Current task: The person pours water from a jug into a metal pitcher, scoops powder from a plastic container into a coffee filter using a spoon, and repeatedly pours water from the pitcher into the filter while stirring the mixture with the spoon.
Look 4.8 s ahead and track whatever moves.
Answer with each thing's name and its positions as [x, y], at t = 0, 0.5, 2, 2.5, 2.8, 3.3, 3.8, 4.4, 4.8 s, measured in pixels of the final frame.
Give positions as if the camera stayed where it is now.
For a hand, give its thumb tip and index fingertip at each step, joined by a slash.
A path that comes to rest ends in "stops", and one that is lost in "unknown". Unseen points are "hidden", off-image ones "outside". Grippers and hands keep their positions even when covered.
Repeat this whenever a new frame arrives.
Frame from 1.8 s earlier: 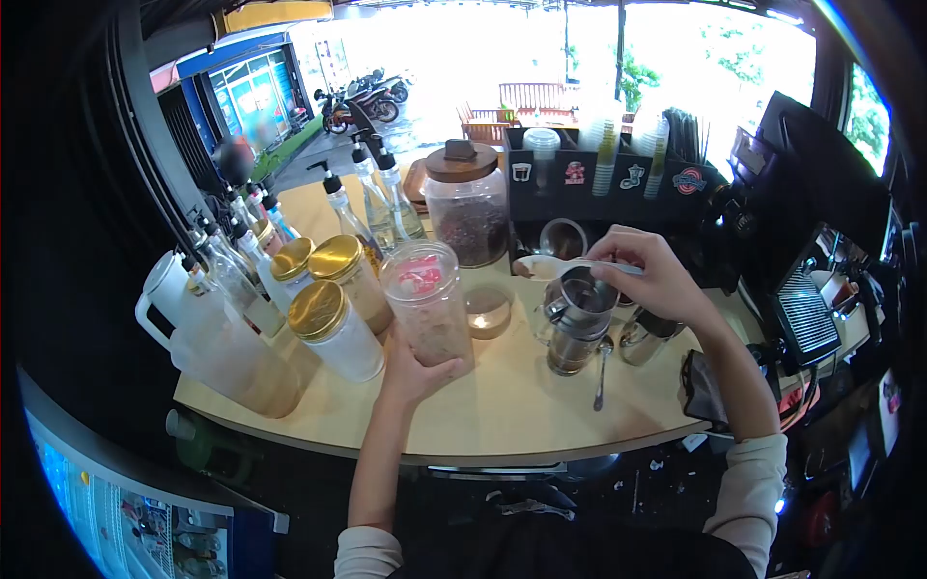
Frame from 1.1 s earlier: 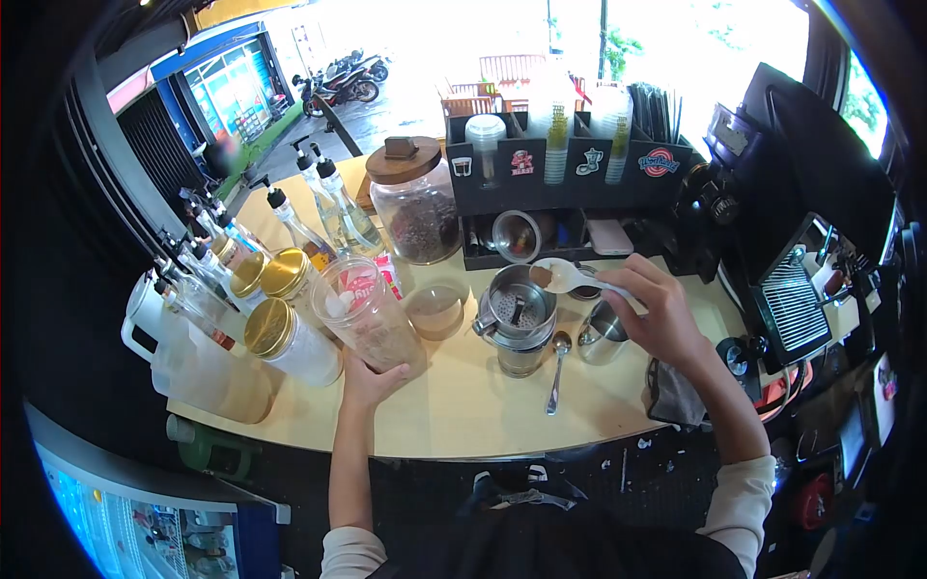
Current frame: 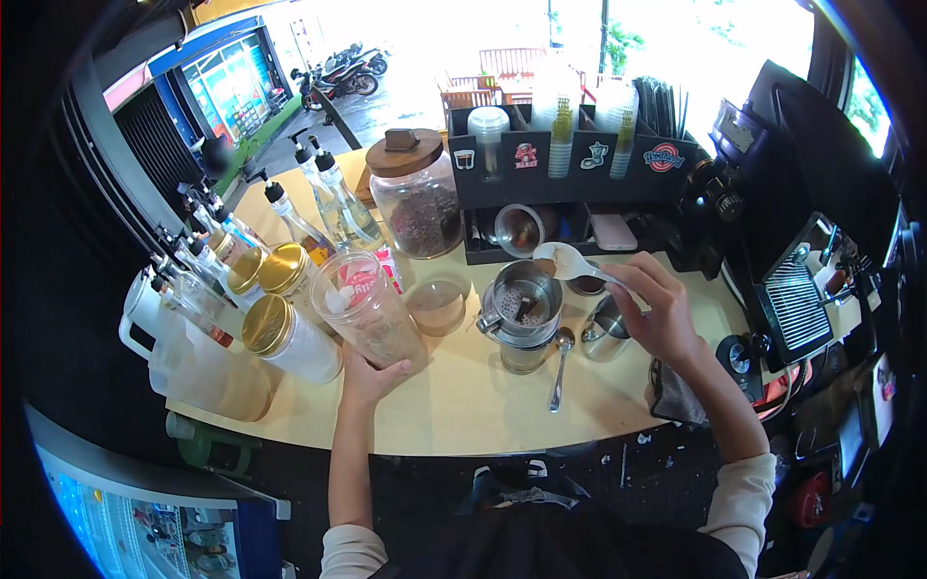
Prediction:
white plastic spoon: [577, 266] [554, 280] [571, 288] [495, 257] hidden hidden hidden hidden hidden
stainless steel pitcher: [604, 331] [604, 331] [604, 331] [604, 331] [604, 331] [604, 331] [604, 331] [609, 328] [619, 310]
left hand: [413, 363]/[378, 317] [414, 362]/[379, 316] [414, 362]/[379, 316] [412, 363]/[371, 316] [403, 358]/[359, 315] [400, 356]/[357, 334] [543, 339]/[512, 274] [546, 349]/[518, 289] [532, 349]/[511, 293]
right hand: [615, 284]/[607, 270] [594, 305]/[580, 282] [619, 325]/[599, 296] [562, 284]/[540, 264] [396, 270]/[378, 263] [521, 251]/[499, 232] [647, 321]/[649, 298] [642, 318]/[640, 326] [654, 286]/[653, 299]

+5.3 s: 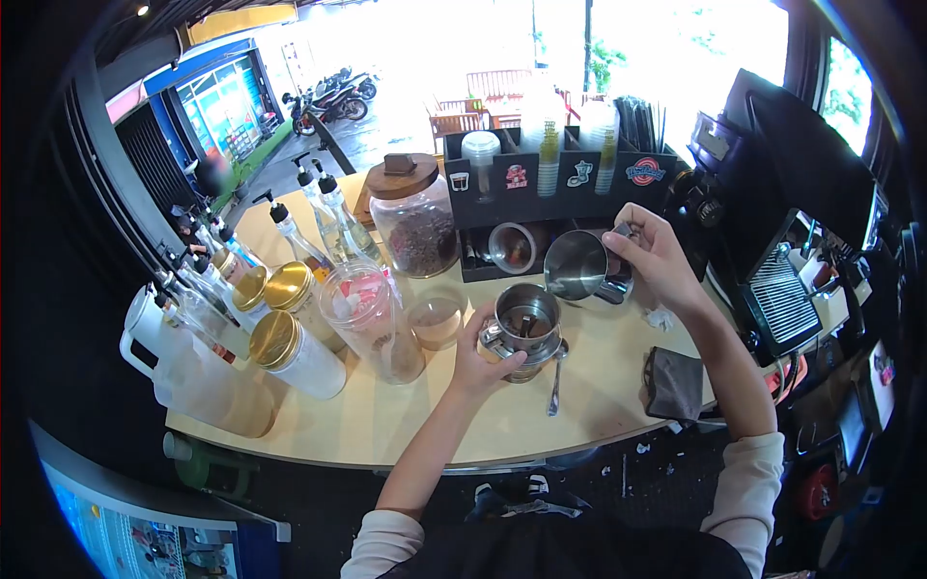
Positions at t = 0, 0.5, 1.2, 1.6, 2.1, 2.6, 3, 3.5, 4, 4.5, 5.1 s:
stainless steel pitcher: [585, 266] [575, 261] [568, 256] [576, 256] [583, 251] [576, 259] [621, 291] [615, 312] [632, 297] stops
long metal spoon: [558, 378] [558, 378] [558, 378] [558, 378] [558, 378] [558, 378] [558, 378] [558, 378] [556, 375] [617, 305] [538, 303]
right hand: [605, 234]/[620, 242] [587, 230]/[607, 231] [577, 224]/[601, 222] [589, 222]/[609, 224] [595, 220]/[617, 221] [589, 229]/[610, 232] [644, 266]/[657, 275] [644, 299]/[648, 307] [563, 392]/[550, 384] [629, 294]/[625, 295] [549, 306]/[544, 295]

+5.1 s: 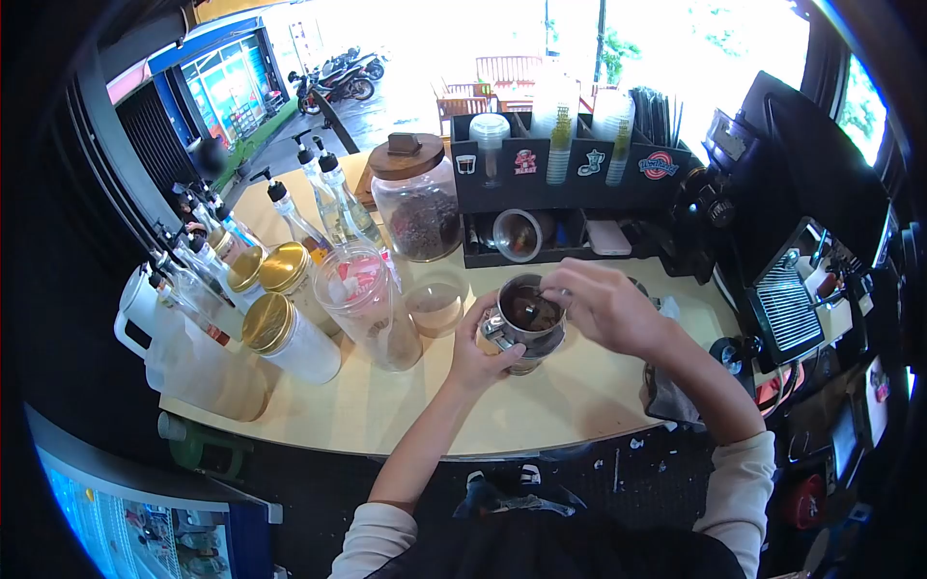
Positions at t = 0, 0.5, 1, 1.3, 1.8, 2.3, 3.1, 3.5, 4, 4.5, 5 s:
long metal spoon: [545, 297] [536, 307] [552, 298] [555, 288] [564, 283] [568, 287] [568, 288] [569, 292] [565, 303] [574, 304] [572, 294]
left hand: [526, 350]/[508, 296] [527, 349]/[508, 296] [526, 351]/[508, 294] [524, 346]/[499, 294] [490, 311]/[479, 294] [553, 338]/[491, 300] [547, 352]/[489, 283] [553, 330]/[496, 281] [555, 331]/[513, 284] [550, 329]/[518, 267] [541, 335]/[520, 263]
right hand: [556, 300]/[552, 289] [542, 317]/[544, 302] [555, 308]/[550, 292] [556, 296]/[554, 283] [555, 282]/[553, 275] [559, 292]/[557, 279] [566, 291]/[561, 286] [567, 299]/[560, 287] [561, 307]/[552, 297] [566, 310]/[558, 299] [581, 303]/[567, 298]

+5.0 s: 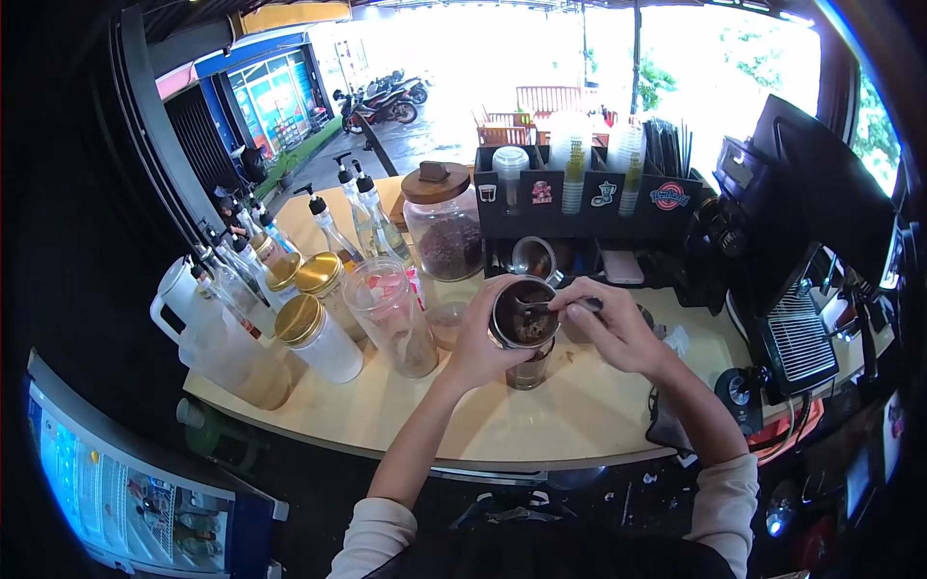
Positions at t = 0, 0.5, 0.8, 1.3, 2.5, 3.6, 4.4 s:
long metal spoon: [555, 305] [561, 326] [563, 312] [552, 303] [557, 295] [536, 293] [546, 290]
right hand: [569, 316]/[558, 313] [570, 328]/[560, 324] [571, 316]/[561, 312] [562, 308]/[555, 306] [558, 289]/[560, 296] [536, 296]/[540, 294] [577, 253]/[567, 265]

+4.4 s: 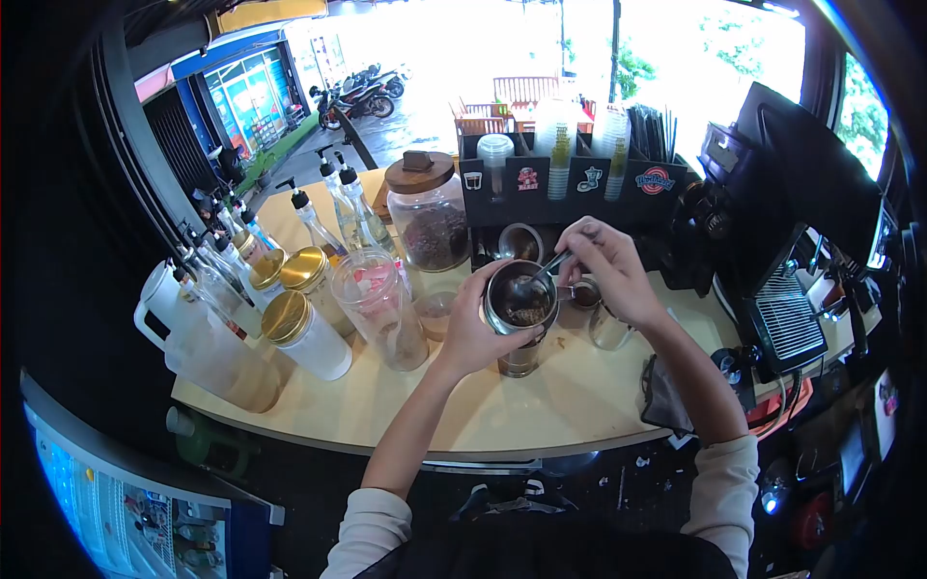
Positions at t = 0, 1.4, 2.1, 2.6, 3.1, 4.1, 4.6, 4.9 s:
metal drip coffee filter: [520, 298] [525, 302] [527, 302] [520, 301] [520, 300] [515, 302] [518, 312] [523, 317]
long metal spoon: [540, 274] [563, 296] [563, 291] [554, 291] [553, 292] [538, 276] [541, 288] [537, 294]
left hand: [535, 330]/[508, 260] [539, 336]/[515, 269] [538, 344]/[523, 267] [529, 342]/[512, 266] [530, 341]/[515, 263] [532, 335]/[508, 266] [538, 341]/[510, 281] [534, 325]/[519, 278]
right hand: [570, 236]/[560, 249] [563, 305]/[563, 289] [563, 310]/[559, 290] [554, 312]/[551, 298] [565, 296]/[553, 296] [547, 258]/[541, 274] [547, 274]/[543, 283] [535, 289]/[534, 286]

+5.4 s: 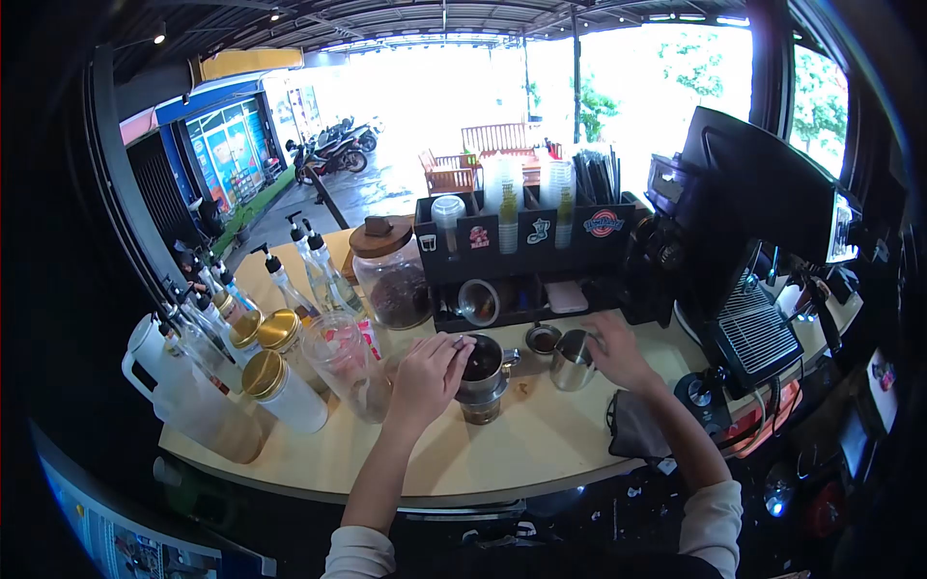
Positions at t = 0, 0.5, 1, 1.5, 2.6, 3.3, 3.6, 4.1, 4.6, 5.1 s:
stainless steel pitcher: [574, 360] [576, 359] [545, 327] [466, 308] [460, 321] [451, 314] [464, 311] [477, 317] [452, 327] [455, 334]
long metal spoon: [465, 345] [440, 337] [439, 343] [433, 343] [428, 344] [421, 346] [421, 346] [427, 345] [441, 350] [432, 345]
left hand: [468, 349]/[467, 344] [445, 337]/[448, 331] [431, 339]/[440, 337] [434, 340]/[441, 340] [420, 343]/[429, 340] [415, 344]/[420, 343] [416, 344]/[423, 341] [422, 344]/[429, 342] [437, 348]/[443, 346] [426, 346]/[431, 345]
right hand: [588, 340]/[585, 322] [604, 357]/[602, 363] [590, 306]/[590, 318] [519, 279]/[533, 280] [514, 296]/[534, 291] [504, 286]/[524, 281] [517, 282]/[536, 277] [536, 288]/[554, 283] [515, 294]/[534, 288] [517, 307]/[539, 299]

